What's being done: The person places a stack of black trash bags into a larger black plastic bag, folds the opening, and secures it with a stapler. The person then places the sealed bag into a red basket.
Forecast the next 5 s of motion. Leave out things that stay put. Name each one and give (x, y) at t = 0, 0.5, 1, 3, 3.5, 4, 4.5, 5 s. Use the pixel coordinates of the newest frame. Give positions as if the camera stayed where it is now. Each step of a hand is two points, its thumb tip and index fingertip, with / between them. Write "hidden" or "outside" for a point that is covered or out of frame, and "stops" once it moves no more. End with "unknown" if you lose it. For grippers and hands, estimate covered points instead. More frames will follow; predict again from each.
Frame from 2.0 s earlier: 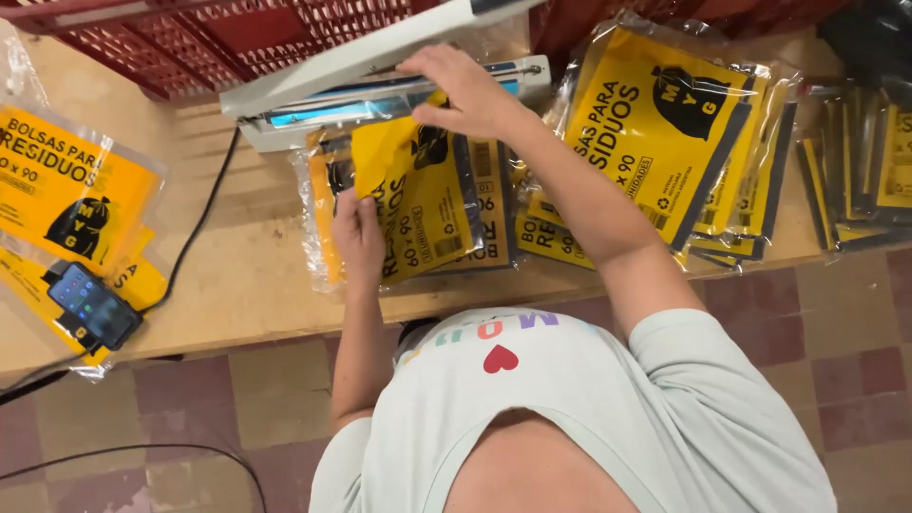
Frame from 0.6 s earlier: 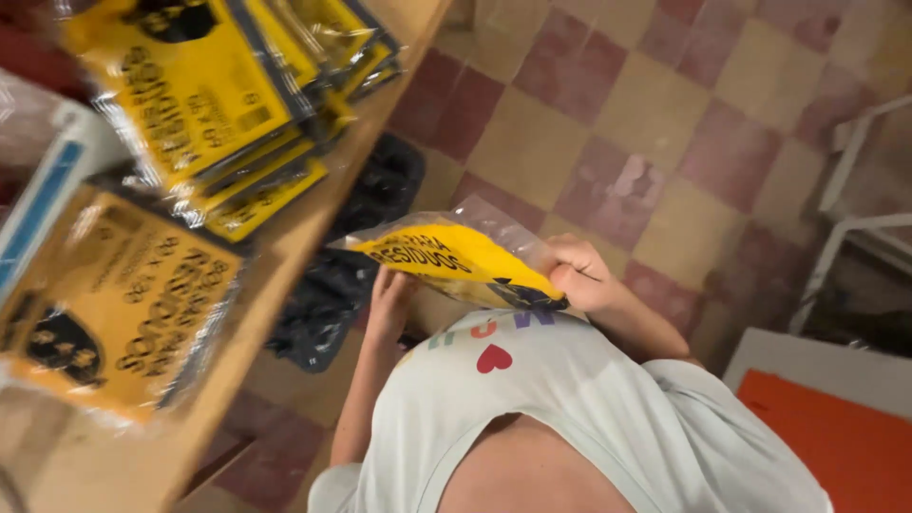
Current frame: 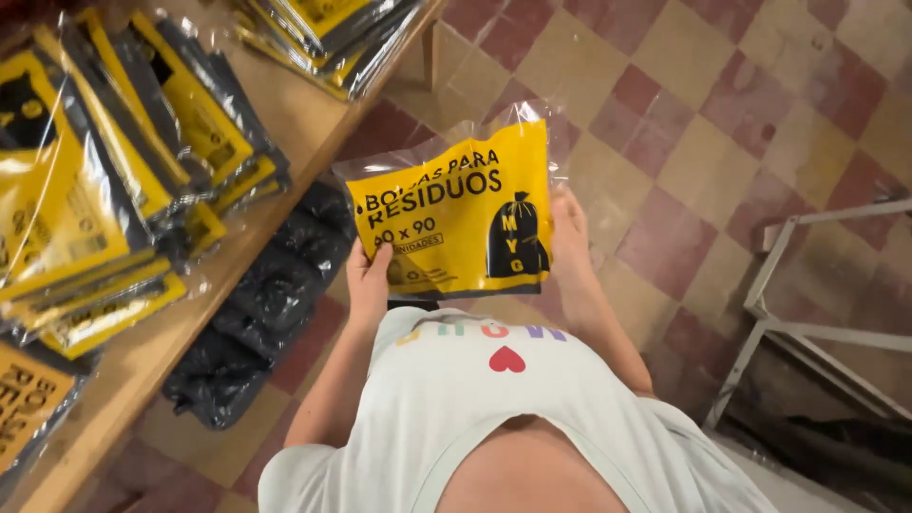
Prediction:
yellow packet of trash bags: (453, 214) (521, 64) (558, 28) (570, 30) stops
left hand: (390, 242)/(386, 222) (457, 80)/(454, 69) (430, 1)/outside unknown
right hand: (559, 199)/(552, 194) (576, 61)/(582, 59) outside unknown

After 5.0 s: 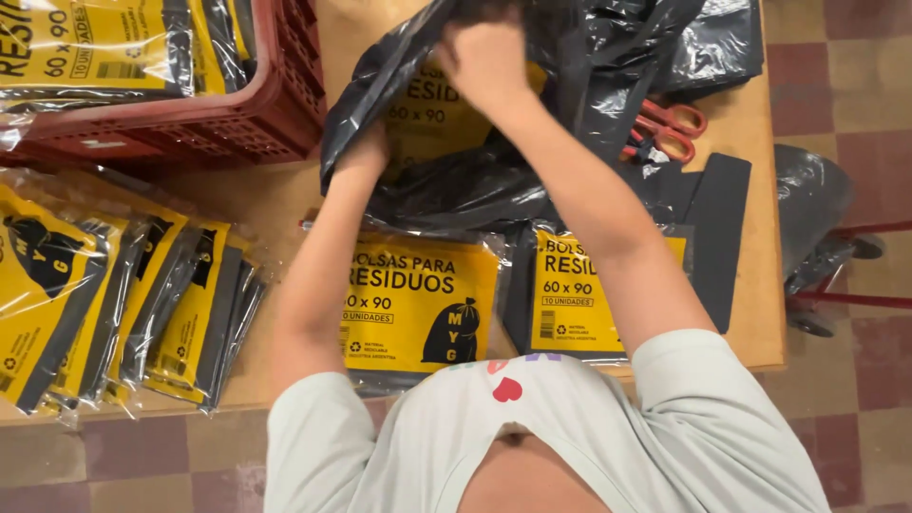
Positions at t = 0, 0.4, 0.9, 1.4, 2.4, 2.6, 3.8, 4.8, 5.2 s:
large black plastic bag with packets inside: (449, 121) (455, 113) (451, 103) (447, 98) (439, 115) (435, 114) (449, 119) stops
left hand: (397, 130)/(381, 92) (392, 123)/(394, 106) (387, 122)/(377, 90) (399, 105)/(370, 94) (374, 150)/(380, 147) (372, 152)/(391, 147) (373, 164)/(379, 156) (379, 148)/(385, 146) (384, 151)/(381, 150)
right hand: (422, 57)/(441, 55) (336, 42)/outside (314, 3)/outside (336, 42)/(360, 39) (399, 111)/(393, 114) (399, 111)/(389, 113) (427, 123)/(389, 116) (414, 118)/(392, 115) (412, 121)/(390, 120)

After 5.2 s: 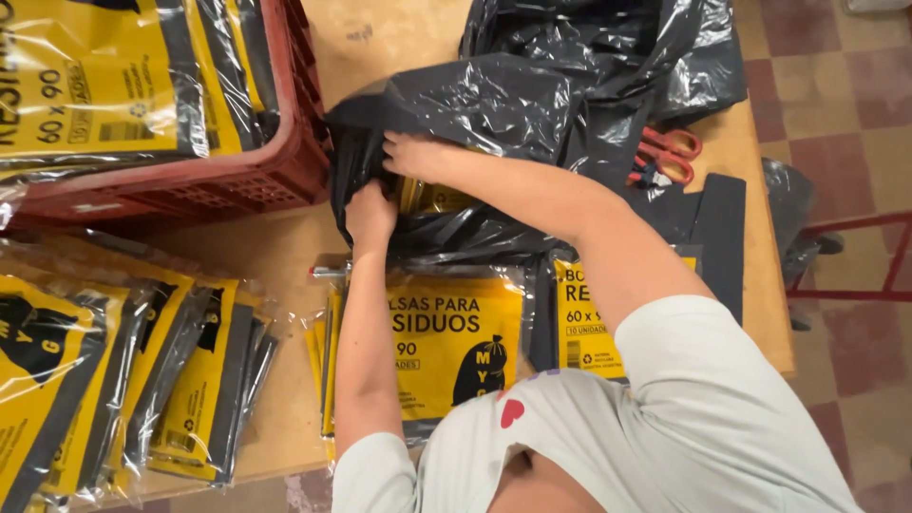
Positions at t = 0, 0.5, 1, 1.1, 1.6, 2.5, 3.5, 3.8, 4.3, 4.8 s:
large black plastic bag with packets inside: (456, 160) (457, 162) (459, 160) (457, 159) (466, 159) (475, 160) (479, 159) (476, 161) (488, 164) (505, 169)
left hand: (389, 195)/(384, 194) (388, 200)/(393, 190) (387, 198)/(389, 191) (388, 198)/(391, 195) (390, 205)/(402, 188) (394, 199)/(413, 179) (412, 172)/(413, 173) (432, 172)/(410, 172) (468, 166)/(449, 137) (441, 201)/(405, 164)
right hand: (412, 162)/(390, 163) (410, 160)/(398, 163) (428, 168)/(406, 161) (428, 166)/(404, 159) (433, 167)/(409, 166) (455, 171)/(418, 170) (449, 172)/(419, 162) (451, 166)/(411, 129) (533, 166)/(526, 121) (594, 205)/(600, 192)

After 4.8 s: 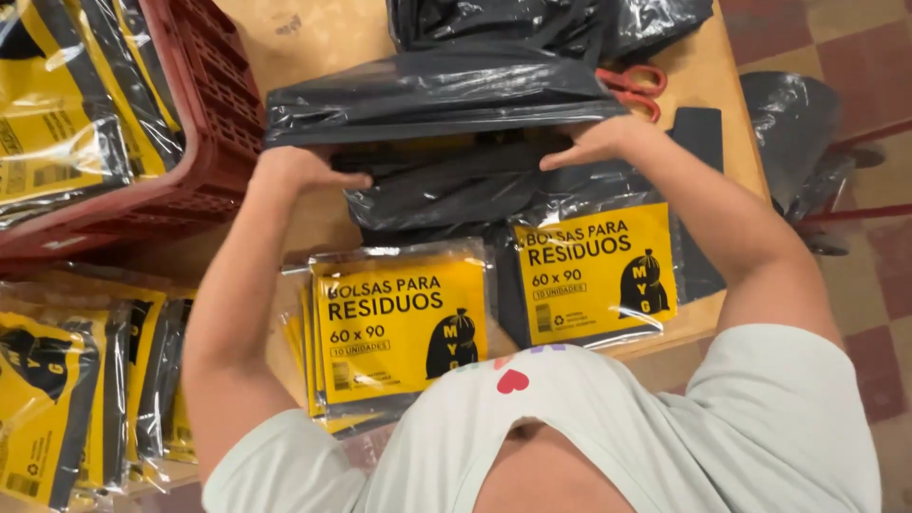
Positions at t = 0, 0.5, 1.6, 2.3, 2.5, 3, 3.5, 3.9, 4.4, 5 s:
large black plastic bag with packets inside: (449, 140) (410, 112) (402, 130) (407, 167) stops
left hand: (373, 185)/(340, 152) (307, 157)/(296, 148) (320, 90)/(320, 84) (314, 323)/(302, 308) (332, 345)/(316, 338) (341, 332)/(325, 335) (354, 346)/(344, 330) (338, 360)/(325, 346) (349, 322)/(327, 314) (355, 332)/(337, 316)
right hand: (535, 165)/(551, 148) (533, 69)/(556, 54) (460, 83)/(458, 66) (486, 280)/(491, 250) (469, 328)/(484, 290) (444, 353)/(461, 313) (448, 342)/(466, 310) (457, 343)/(473, 311) (432, 334)/(448, 316) (436, 325)/(454, 307)

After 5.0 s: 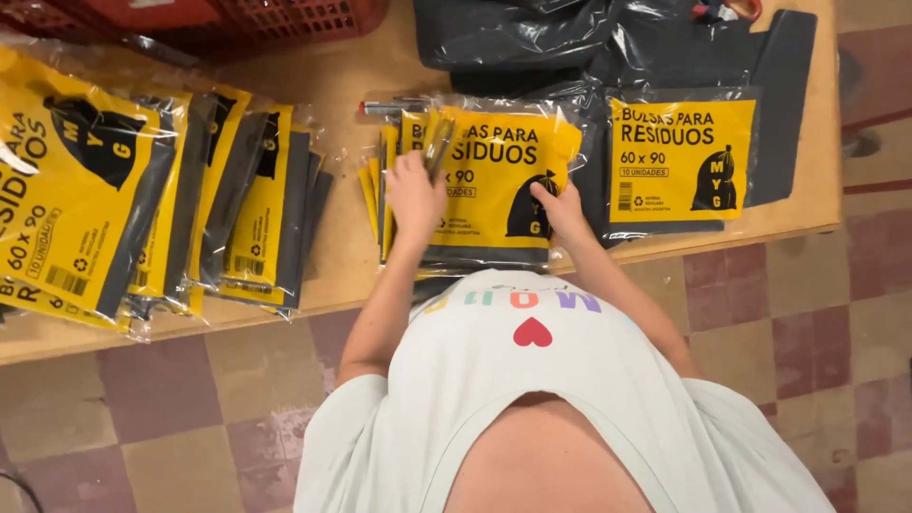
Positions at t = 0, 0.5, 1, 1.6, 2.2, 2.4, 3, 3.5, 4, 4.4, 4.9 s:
stack of yellow trash bag packets: (484, 182) (480, 189) (487, 195) (470, 204) (472, 204) (465, 200) (465, 204) (483, 223) (454, 234) (462, 233) (467, 230)
left hand: (441, 180)/(424, 162) (433, 183)/(409, 174) (459, 209)/(436, 195) (424, 205)/(395, 191) (428, 201)/(396, 179) (419, 193)/(382, 179) (423, 194)/(394, 177) (443, 239)/(409, 210) (421, 218)/(375, 209) (420, 227)/(379, 212) (414, 226)/(358, 211)
right hand: (527, 183)/(541, 172) (526, 188)/(548, 159) (533, 188)/(557, 158) (501, 209)/(553, 184) (513, 198)/(534, 178) (502, 199)/(525, 175) (501, 201)/(528, 173) (524, 202)/(541, 170) (484, 203)/(522, 177) (489, 202)/(527, 177) (491, 201)/(530, 182)

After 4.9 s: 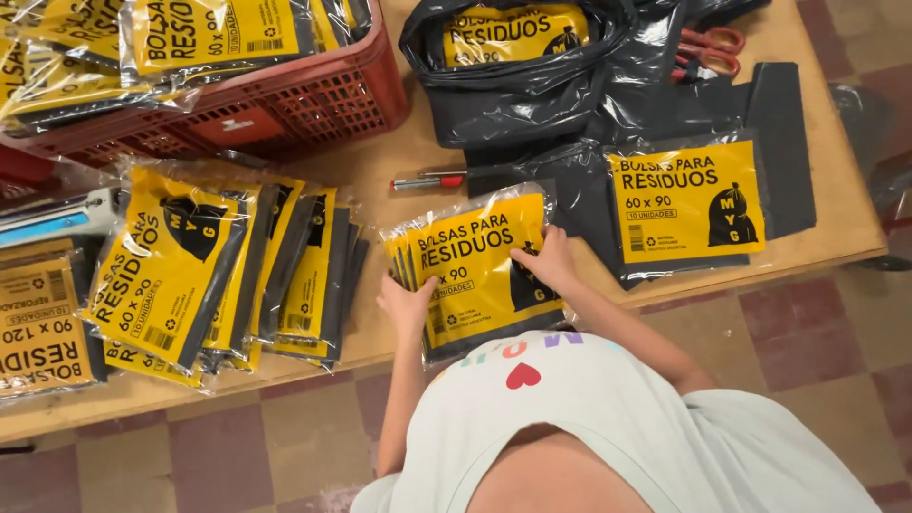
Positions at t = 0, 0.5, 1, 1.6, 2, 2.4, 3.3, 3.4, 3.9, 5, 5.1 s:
yellow packet of trash bags: (685, 204) (685, 204) (685, 204) (685, 204) (694, 202) (701, 195) (568, 258) (562, 257) (497, 252) (405, 258) (406, 257)
stack of yellow trash bag packets: (473, 271) (471, 280) (481, 252) (488, 246) (493, 256) (460, 268) (460, 268) (460, 268) (450, 280) (507, 254) (507, 254)
left hand: (437, 280)/(389, 271) (444, 288)/(407, 282) (451, 255)/(415, 247) (453, 253)/(419, 245) (453, 258)/(419, 249) (468, 247)/(436, 233) (529, 274)/(529, 279) (516, 266)/(516, 263) (437, 283)/(426, 291) (420, 301)/(423, 290) (444, 313)/(444, 300)
right hand: (504, 251)/(541, 233) (493, 273)/(508, 249) (509, 242)/(537, 215) (592, 218)/(625, 201) (628, 224)/(641, 211) (676, 200)/(679, 185) (597, 224)/(593, 218) (598, 225)/(600, 221) (533, 237)/(548, 225) (448, 224)/(423, 248) (420, 256)/(423, 257)

